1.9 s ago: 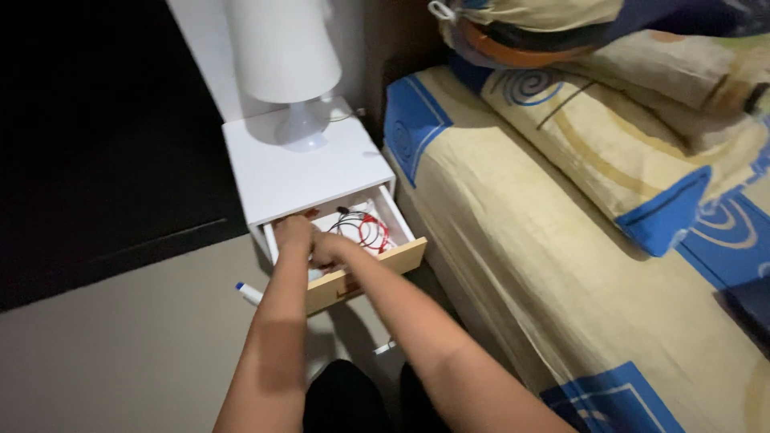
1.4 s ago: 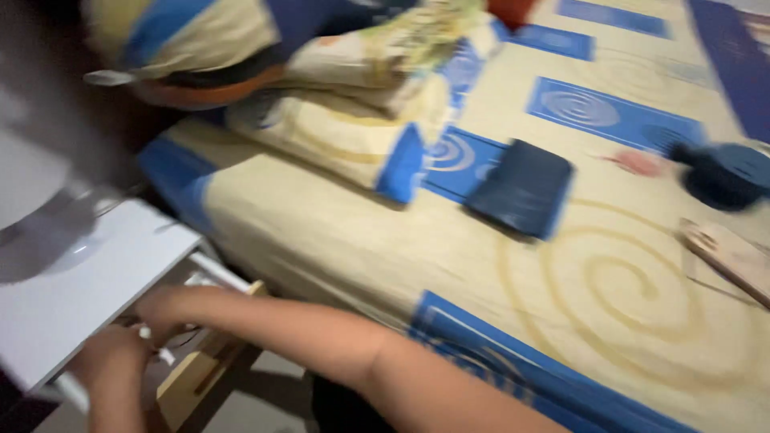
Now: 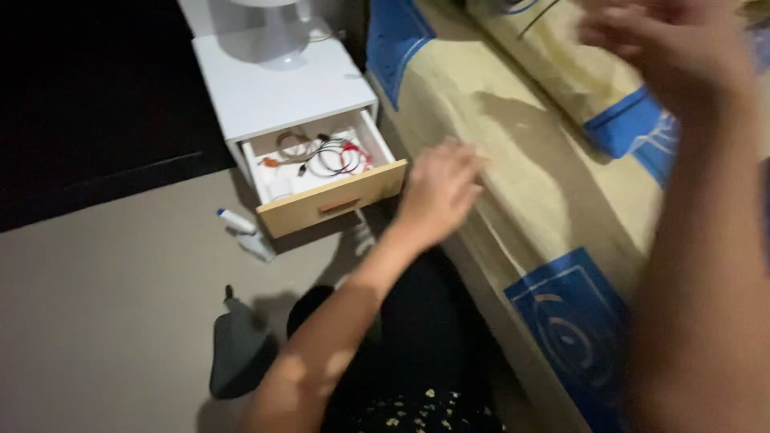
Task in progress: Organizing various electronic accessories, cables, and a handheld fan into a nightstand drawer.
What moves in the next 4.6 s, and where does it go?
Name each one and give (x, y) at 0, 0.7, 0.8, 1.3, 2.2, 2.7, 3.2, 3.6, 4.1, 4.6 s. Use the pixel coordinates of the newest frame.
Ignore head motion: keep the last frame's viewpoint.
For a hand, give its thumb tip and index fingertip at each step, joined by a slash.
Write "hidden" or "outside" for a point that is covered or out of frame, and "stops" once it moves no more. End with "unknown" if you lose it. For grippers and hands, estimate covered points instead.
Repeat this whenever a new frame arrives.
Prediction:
wood-front drawer (upper): (325, 180) (293, 167) (291, 161) (277, 150) (281, 156) stops
wood-front drawer (lower): hidden hidden hidden (286, 186) (284, 193) (287, 196) (299, 214) (298, 216) (320, 214) (320, 214)
coiled pink cable: hidden (314, 169) (312, 165) (303, 159) (330, 197) (327, 193) (319, 190) (325, 201) (348, 193) (348, 193)
dark navy pouch: (619, 217) (619, 217) (619, 217) (619, 217) (619, 217) (619, 217) (619, 217) (619, 217) (619, 217) outside
left hand: (472, 192)/(483, 159) (285, 179)/(277, 177) (282, 173)/(276, 167) (252, 161)/(242, 143) (274, 217)/(272, 194) (285, 217)/(283, 199) (296, 229)/(289, 224) (299, 232)/(292, 227) (555, 141)/(555, 129) (724, 153)/(697, 143)
right hand: (618, 27)/(610, 20) (314, 168)/(309, 166) (314, 166)/(309, 163) (304, 161)/(300, 161) (327, 201)/(325, 204) (326, 196)/(323, 198) (319, 188)/(319, 186) (336, 215)/(326, 210) (582, 150)/(580, 126) outside

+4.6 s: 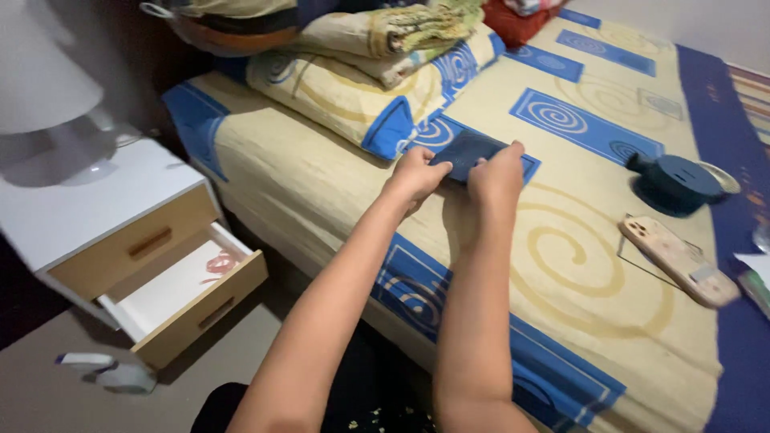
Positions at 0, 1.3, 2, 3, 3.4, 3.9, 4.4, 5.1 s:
dark navy pouch: (472, 156) (122, 303) (77, 303) stops
gray handheld fan: (710, 176) (710, 176) (710, 176) (710, 176) (720, 230) (622, 158) (121, 141) outside
round blue fan: (676, 185) hidden hidden (644, 215) (639, 229) (646, 187) (210, 154) (113, 263)
left hand: (446, 166)/(435, 163) (93, 317)/(95, 323) (131, 282)/(145, 278) (572, 198)/(581, 176) (602, 206)/(612, 201) (568, 183)/(561, 191) (214, 187)/(205, 175) (57, 329)/(48, 343)
right hand: (478, 160)/(513, 144) (122, 315)/(118, 314) (138, 274)/(134, 274) (611, 213)/(678, 188) (596, 236)/(659, 211) (637, 178)/(633, 171) (248, 115)/(230, 128) (119, 252)/(133, 254)

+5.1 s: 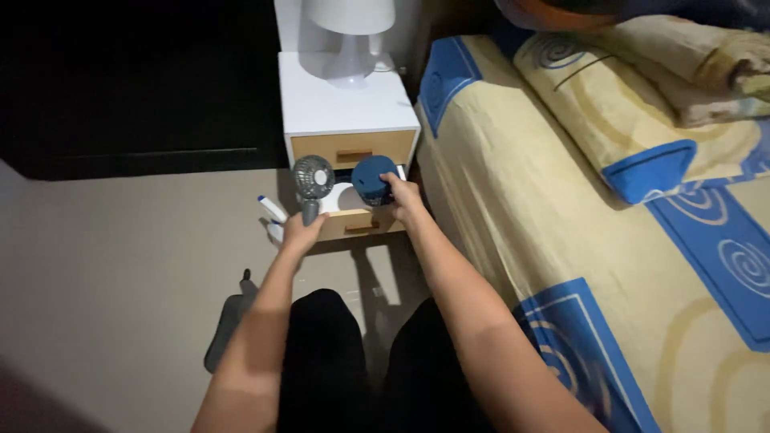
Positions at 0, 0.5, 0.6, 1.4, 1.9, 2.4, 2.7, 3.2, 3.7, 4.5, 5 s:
gray handheld fan: (313, 184) (308, 175) (313, 175) (326, 188) (334, 179) (334, 188) stops
round blue fan: (375, 180) (348, 173) (351, 179) (357, 191) (352, 201) (336, 211) (336, 205) (327, 225) (327, 225) (327, 225) (331, 212)
phone in beige case: outside outside outside outside outside outside outside outside outside (468, 194) (364, 207)
left hand: (327, 212)/(315, 217) (318, 201)/(311, 211) (315, 199)/(309, 210) (315, 210)/(310, 205) (311, 189)/(311, 179) (310, 193)/(309, 188) (332, 211)/(329, 201) (393, 228)/(393, 207) outside (448, 200)/(447, 180) (337, 229)/(330, 213)
right hand: (381, 173)/(383, 177) (352, 190)/(354, 162) (355, 189)/(354, 165) (363, 204)/(350, 194) (356, 221)/(357, 209) (345, 220)/(340, 214) (340, 219)/(335, 211) (386, 232)/(394, 212) outside (460, 220)/(491, 216) (375, 197)/(379, 199)

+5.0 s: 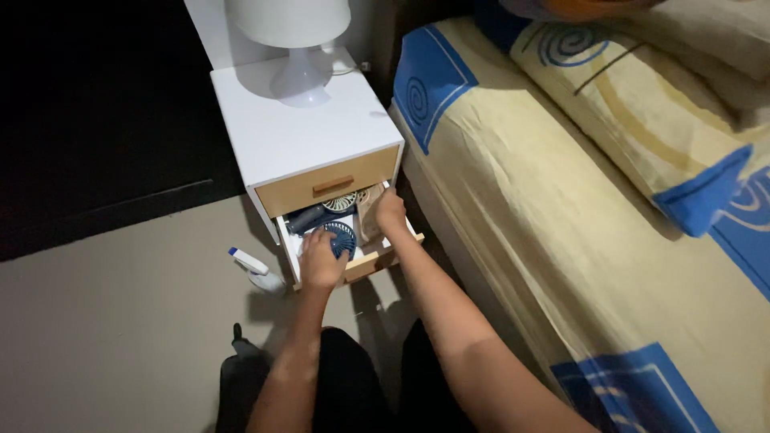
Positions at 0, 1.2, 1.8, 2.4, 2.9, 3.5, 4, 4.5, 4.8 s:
wood-front drawer (lower): (350, 243) (350, 243) (361, 245) (360, 231) (344, 239) stops
round blue fan: (336, 239) (329, 235) (353, 253) (353, 253) hidden hidden hidden hidden hidden
phone in beige case: (371, 214) (368, 203) (392, 217) hidden hidden hidden hidden hidden hidden
left hand: (346, 253)/(335, 236) (344, 249)/(327, 233) (364, 291)/(368, 264) (362, 267)/(367, 237) (439, 273)/(426, 243) outside outside outside unknown
right hand: (381, 199)/(385, 199) (363, 223)/(365, 193) (394, 308)/(405, 271) (388, 289)/(394, 248) (441, 329)/(446, 280) outside unknown

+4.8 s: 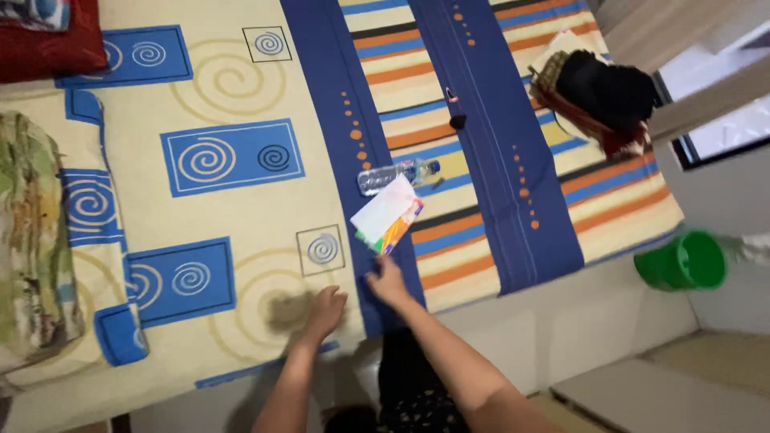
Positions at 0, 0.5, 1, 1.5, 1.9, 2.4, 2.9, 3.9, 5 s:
colorful tissue pack: (387, 216) (386, 246) (341, 283) (264, 393) outside outside outside outside outside
clear water bottle with blue cap: (397, 177) (397, 177) (399, 188) (322, 249) (148, 399) outside outside outside outside
left hand: (344, 296)/(337, 289) (367, 249)/(352, 235) (354, 291)/(341, 292) (279, 390)/(273, 388) outside outside outside outside outside
right hand: (365, 279)/(374, 266) (395, 245)/(401, 247) (411, 181)/(404, 195) (333, 228)/(339, 210) (192, 356)/(194, 328) outside outside outside outside

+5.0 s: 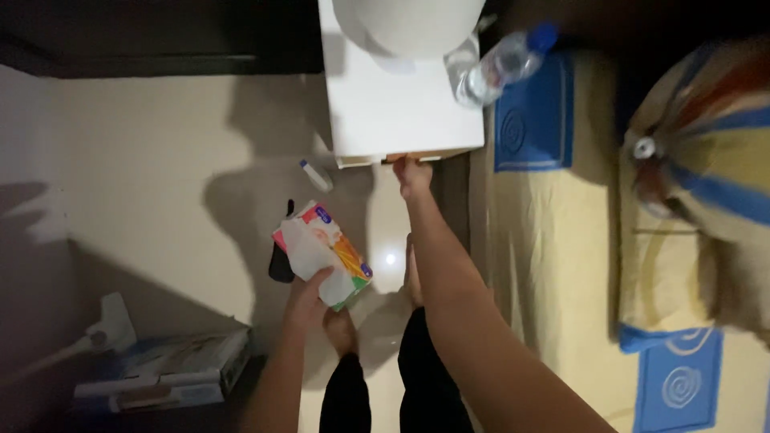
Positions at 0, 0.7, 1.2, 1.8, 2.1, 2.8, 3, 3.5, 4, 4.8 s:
wood-front drawer (upper): (407, 156) (409, 192) (394, 183) (394, 183) (394, 183) (387, 153) (392, 141) (393, 132) (389, 123) (389, 123)
colorful tissue pack: (322, 254) (356, 230) (392, 255) (381, 112) (381, 94) (378, 104) stops
spray bottle with white and blue nozzle: (316, 176) (316, 176) (316, 176) (316, 176) (316, 176) (316, 176) (316, 176) (316, 176) (316, 176) (349, 280)
dark gray cloth: (280, 259) (280, 259) (280, 259) (280, 259) (280, 259) (280, 259) (280, 259) (280, 259) (294, 243) (316, 330)
left hand: (327, 266)/(324, 250) (350, 241)/(340, 229) (364, 256)/(362, 224) (326, 142)/(308, 113) (331, 163)/(307, 138) (343, 181)/(321, 165) (352, 176)/(326, 147) (354, 227)/(333, 204) (323, 237)/(315, 223) (320, 297)/(317, 288)
right hand: (408, 150)/(404, 156) (406, 218)/(404, 219) (422, 239)/(416, 223) (402, 114)/(408, 97) (410, 109)/(436, 88) (435, 155)/(464, 148) (437, 134)/(459, 129) (441, 127)/(450, 116) (358, 172)/(381, 147) (365, 276)/(370, 256)

